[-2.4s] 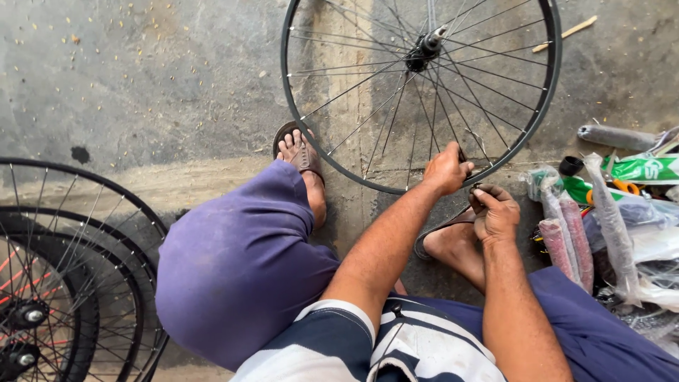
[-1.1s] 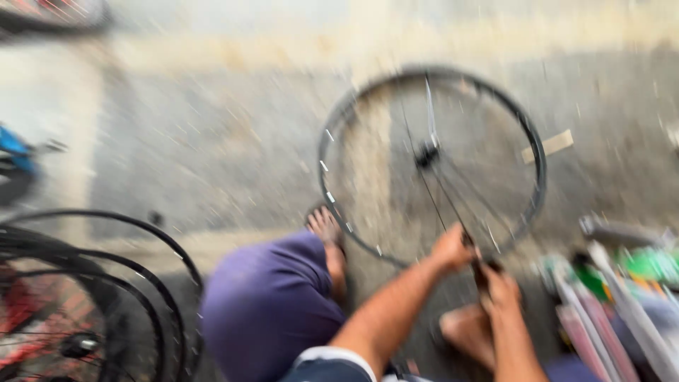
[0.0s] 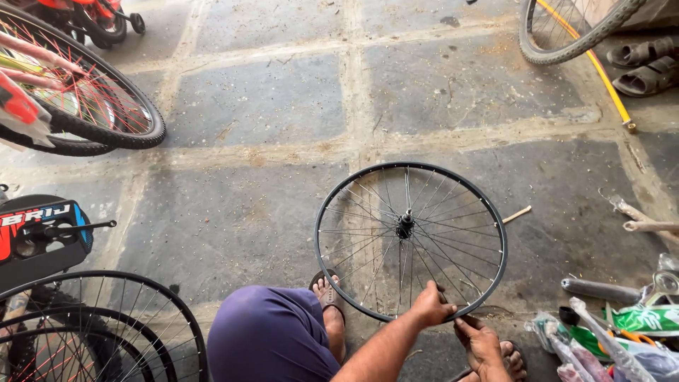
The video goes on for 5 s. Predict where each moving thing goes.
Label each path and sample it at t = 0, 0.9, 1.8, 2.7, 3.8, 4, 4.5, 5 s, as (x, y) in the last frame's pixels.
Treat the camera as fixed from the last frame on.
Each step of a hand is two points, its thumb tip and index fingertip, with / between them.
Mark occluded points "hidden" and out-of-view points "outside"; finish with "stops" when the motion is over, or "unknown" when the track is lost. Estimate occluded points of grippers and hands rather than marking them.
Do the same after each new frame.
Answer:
left hand: (457, 308)/(440, 289) (456, 309)/(438, 289) (445, 311)/(426, 293) (453, 321)/(444, 317) (471, 316)/(461, 311) (471, 315)/(461, 310) (470, 315)/(460, 310) (476, 316)/(466, 304)
right hand: (457, 314)/(455, 307) (455, 319)/(453, 309) (453, 326)/(449, 314) (484, 323)/(483, 309) (477, 337)/(491, 335) (475, 338)/(489, 335) (473, 337)/(486, 334) (472, 330)/(471, 318)

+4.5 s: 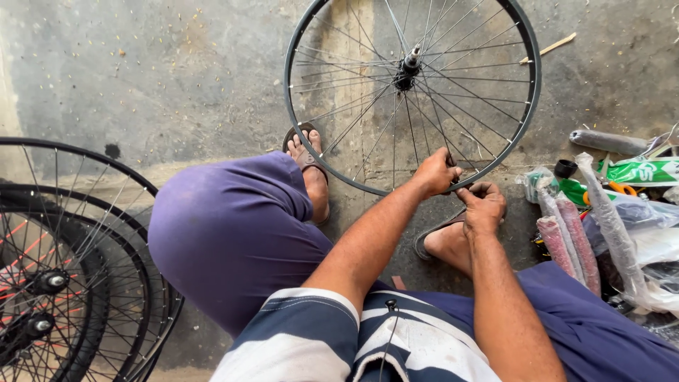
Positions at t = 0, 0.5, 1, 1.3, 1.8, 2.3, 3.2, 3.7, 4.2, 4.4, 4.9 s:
left hand: (461, 169)/(451, 163) (469, 170)/(460, 157) (468, 167)/(454, 149) (466, 166)/(452, 150) (465, 168)/(451, 153) (469, 167)/(452, 153) (459, 162)/(454, 150) (463, 179)/(462, 174) (450, 133)/(452, 132) (388, 98)/(389, 95) (389, 94)/(388, 94)
right hand: (458, 188)/(472, 186) (460, 182)/(461, 171) (465, 172)/(470, 163) (462, 174)/(466, 165) (459, 177)/(464, 167) (490, 164)/(469, 164) (486, 171)/(471, 173) (475, 175)/(476, 175) (488, 167)/(491, 171) (485, 166)/(488, 173) (474, 168)/(479, 167)

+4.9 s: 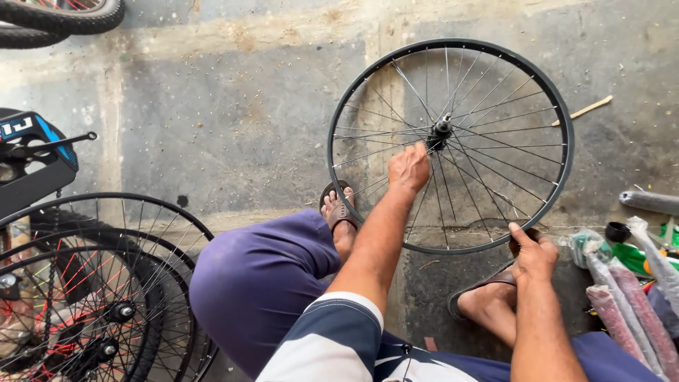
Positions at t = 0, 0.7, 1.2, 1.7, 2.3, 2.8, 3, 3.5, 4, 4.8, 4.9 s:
black spoked bicycle wheel without tire: (439, 135) (439, 132) (436, 133) (442, 133) (451, 130) (451, 128) (451, 128) (450, 128) (444, 127) (429, 133) (429, 134)
left hand: (421, 153)/(420, 153) (434, 188)/(432, 187) (424, 209)/(423, 203) (481, 234)/(470, 230) (497, 230)/(487, 225) (498, 227)/(487, 222) (498, 228)/(486, 222) (495, 228)/(483, 224) (485, 230)/(473, 216) (477, 221)/(471, 215) (481, 222)/(478, 219)
right hand: (513, 226)/(519, 224) (513, 220)/(522, 219) (514, 216)/(522, 214) (516, 248)/(517, 240) (511, 259)/(514, 254) (503, 248)/(509, 243) (499, 248)/(503, 242) (495, 246)/(502, 243) (482, 244)/(522, 248) (493, 230)/(501, 229) (490, 235)/(499, 236)

